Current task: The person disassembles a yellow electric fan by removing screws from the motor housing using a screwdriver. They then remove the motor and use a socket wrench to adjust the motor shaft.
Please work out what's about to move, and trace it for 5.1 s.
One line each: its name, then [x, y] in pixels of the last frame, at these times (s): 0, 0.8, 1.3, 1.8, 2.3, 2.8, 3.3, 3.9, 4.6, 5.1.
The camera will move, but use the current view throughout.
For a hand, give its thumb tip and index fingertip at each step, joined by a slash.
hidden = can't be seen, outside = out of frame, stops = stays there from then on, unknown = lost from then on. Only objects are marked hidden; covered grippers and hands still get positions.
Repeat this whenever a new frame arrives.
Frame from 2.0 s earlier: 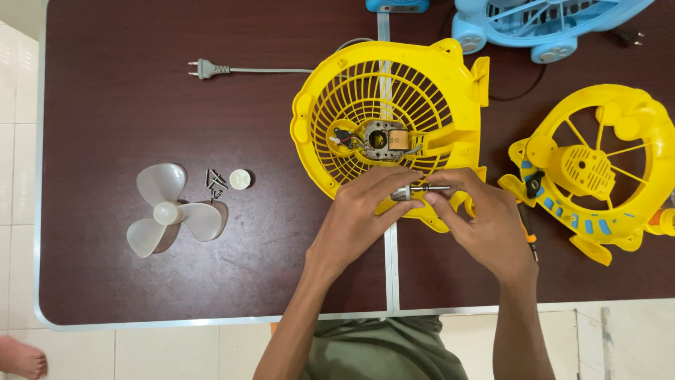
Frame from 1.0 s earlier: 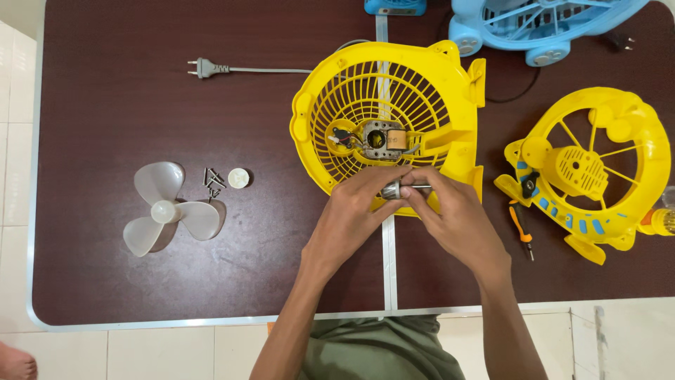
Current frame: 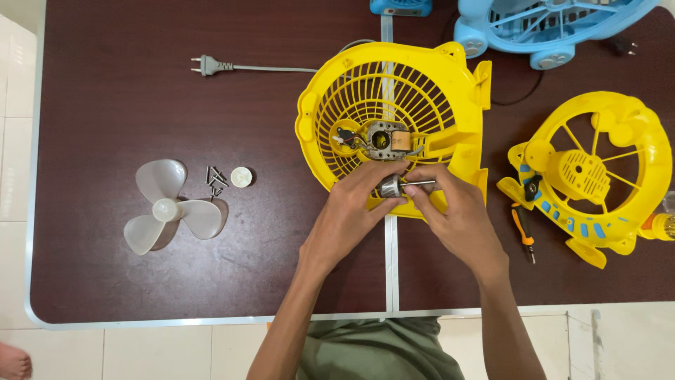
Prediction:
metal rotor with shaft: [397, 187] [400, 160] [389, 140] [385, 142] [389, 144] [389, 143] [388, 146] [389, 146] [393, 144] [412, 141]
motor stator with copper coil: [388, 140] [388, 140] [387, 146] [385, 146] [388, 148] [388, 147] [388, 148] [394, 147] [397, 147] [405, 144]
left hand: [400, 205]/[404, 161] [386, 176]/[383, 134] [369, 133]/[363, 142] [369, 133]/[367, 132] [384, 143]/[371, 134] [381, 146]/[372, 134] [381, 146]/[375, 137] [381, 146]/[374, 133] [387, 141]/[380, 131] [404, 139]/[394, 125]
right hand: [407, 190]/[412, 176] [410, 163]/[415, 154] [397, 144]/[402, 138] [391, 148]/[395, 141] [398, 149]/[393, 139] [396, 149]/[393, 139] [382, 173]/[390, 126] [397, 172]/[401, 130] [398, 173]/[409, 128] [404, 169]/[418, 132]

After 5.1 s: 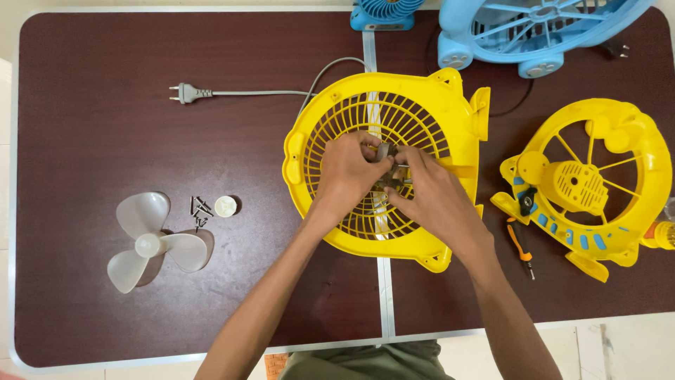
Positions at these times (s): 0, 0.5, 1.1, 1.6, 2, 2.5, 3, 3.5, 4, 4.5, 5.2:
metal rotor with shaft: [394, 164] [406, 167] [418, 168] [418, 167] [420, 167] [417, 167] hidden hidden hidden hidden hidden
motor stator with copper coil: [388, 167] [395, 168] [402, 168] stops
left hand: [387, 162]/[378, 147] [401, 159]/[390, 145] [374, 146]/[378, 135] [377, 164]/[362, 154] [368, 166]/[362, 158] [382, 161]/[378, 149] [386, 157]/[386, 147] [390, 159]/[391, 149] [390, 157]/[390, 147] [393, 160]/[393, 148] [398, 165]/[397, 146]
right hand: [387, 192]/[400, 154] [419, 177]/[410, 164] [428, 174]/[423, 164] [432, 177]/[423, 165] [434, 180]/[424, 166] [437, 181]/[425, 169] [434, 179]/[425, 169] [432, 179]/[425, 168] [431, 179]/[424, 168] [429, 180]/[423, 169] [415, 188]/[424, 158]

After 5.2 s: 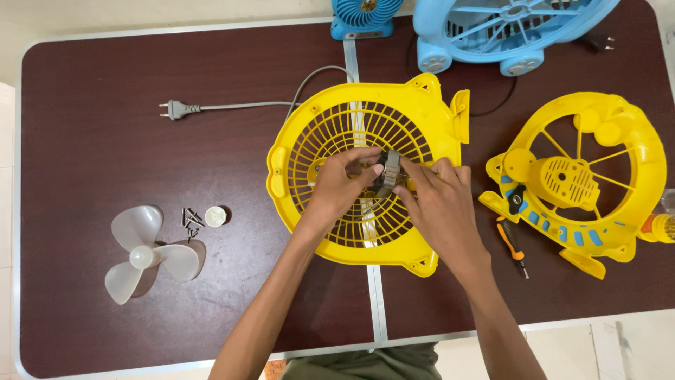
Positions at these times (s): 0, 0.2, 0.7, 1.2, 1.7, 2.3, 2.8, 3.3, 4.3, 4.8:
metal rotor with shaft: hidden hidden [403, 176] hidden hidden [391, 175] [371, 164] [370, 164] [374, 172] [368, 172]
motor stator with copper coil: [387, 174] [387, 174] [393, 171] [395, 173] [394, 171] [380, 168] [367, 168] [367, 170] [372, 176] [365, 174]
black bearing bracket: [516, 199] [516, 199] [516, 199] [516, 199] [516, 199] [516, 199] [516, 199] [522, 201] [431, 184] [391, 181]
left hand: [380, 170]/[380, 150] [380, 170]/[379, 152] [390, 161]/[387, 153] [386, 173]/[390, 154] [400, 182]/[389, 164] [381, 179]/[375, 155] [364, 162]/[356, 146] [365, 163]/[358, 150] [364, 171]/[360, 153] [362, 176]/[358, 156]
right hand: [396, 191]/[402, 161] [395, 192]/[403, 158] [380, 201]/[412, 154] [384, 201]/[410, 160] [387, 203]/[410, 158] [384, 195]/[395, 149] [401, 186]/[406, 159] [515, 191]/[521, 187] [425, 193]/[434, 180] [390, 191]/[392, 157]

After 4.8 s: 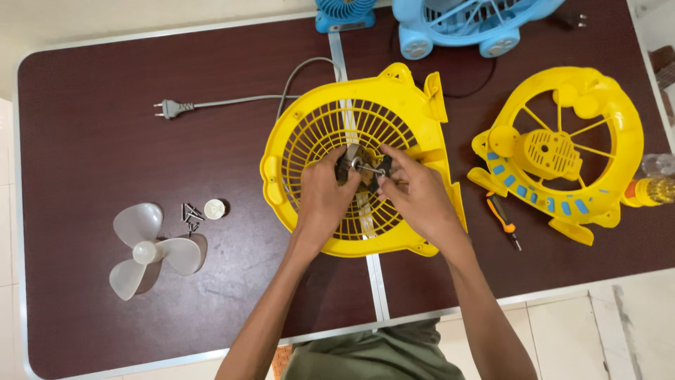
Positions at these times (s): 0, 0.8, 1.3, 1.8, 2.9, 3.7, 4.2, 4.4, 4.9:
metal rotor with shaft: [360, 165] [358, 170] [361, 171] [362, 171] hidden hidden [372, 175] [372, 172] hidden
black bearing bracket: [382, 172] [384, 176] [387, 176] [386, 176] [367, 172] [368, 170] [367, 168] [362, 165] [349, 159]
left hand: [354, 168]/[349, 150] [354, 174]/[345, 153] [354, 175]/[344, 154] [356, 176]/[344, 154] [348, 168]/[349, 157] [363, 183]/[353, 158] [363, 183]/[352, 155] [358, 177]/[346, 150] [342, 170]/[342, 149]
right hand: [381, 182]/[381, 149] [386, 185]/[385, 156] [390, 184]/[390, 159] [385, 185]/[391, 158] [369, 180]/[375, 156] [369, 179]/[377, 158] [380, 175]/[381, 153] [403, 171]/[401, 153] [388, 182]/[387, 165]

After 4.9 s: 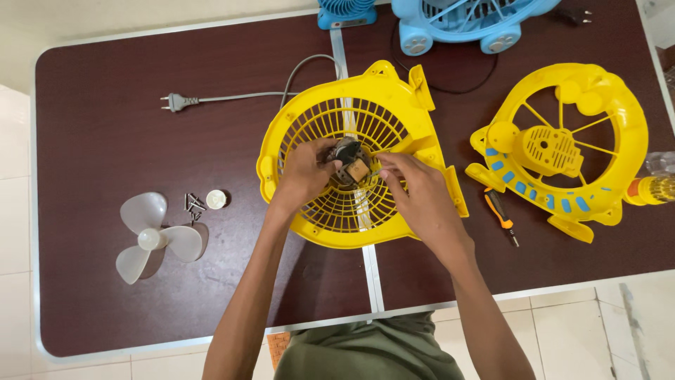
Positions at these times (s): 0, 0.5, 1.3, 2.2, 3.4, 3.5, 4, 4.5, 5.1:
small metal screw: hidden hidden hidden hidden [258, 161] [281, 161] [325, 164] [324, 167] hidden
small metal screw: hidden hidden hidden hidden [279, 160] [315, 153] [356, 153] [354, 155] hidden
left hand: [339, 163]/[340, 143] [333, 163]/[336, 143] [280, 163]/[285, 145] [178, 220]/[175, 204] [256, 167]/[251, 157] [281, 167]/[276, 150] [327, 167]/[325, 157] [324, 171]/[321, 162] [318, 175]/[322, 167]
right hand: [382, 175]/[382, 158] [373, 180]/[373, 163] [305, 187]/[303, 170] [187, 212]/[176, 203] [281, 176]/[275, 155] [312, 159]/[313, 148] [355, 156]/[354, 146] [357, 161]/[361, 158] [349, 154]/[364, 161]

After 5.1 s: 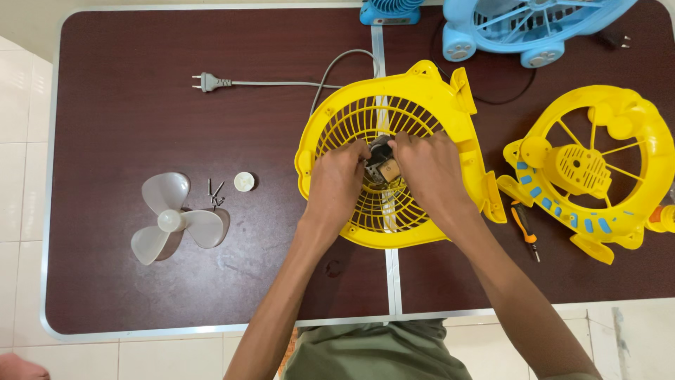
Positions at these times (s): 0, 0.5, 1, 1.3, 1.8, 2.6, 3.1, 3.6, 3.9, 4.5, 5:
motor stator with copper coil: [384, 163] [384, 163] [386, 163] [386, 163] [387, 164] [386, 167] [396, 164] [400, 159] [400, 159] [395, 163] [391, 166]
yellow fan housing with dense grille: [392, 160] [392, 160] [392, 160] [392, 160] [392, 160] [392, 160] [393, 159] [405, 154] [399, 156] [392, 163] [392, 163]
black bearing bracket: [380, 153] [380, 153] [382, 153] [382, 152] [381, 155] [381, 150] [389, 150] [398, 151] [398, 151] [389, 153] [382, 155]
orange and black screwdriver: [525, 229] [525, 229] [525, 229] [525, 229] [525, 229] [525, 229] [527, 218] [529, 206] [525, 216] [541, 188] [437, 150]
left hand: [359, 164]/[365, 156] [360, 173]/[368, 163] [359, 178]/[369, 164] [375, 170]/[371, 165] [370, 169]/[372, 150] [382, 150]/[383, 141] [398, 142]/[394, 124] [505, 167]/[511, 145] [503, 182]/[511, 159] [441, 157]/[441, 135] [384, 152]/[382, 140]
right hand: [392, 146]/[406, 155] [389, 152]/[399, 148] [400, 153]/[391, 140] [394, 150]/[398, 145] [392, 151]/[400, 143] [396, 153]/[404, 149] [485, 158]/[490, 151] [536, 212]/[545, 215] [528, 224]/[550, 213] [544, 184]/[571, 174] [441, 147]/[459, 124]

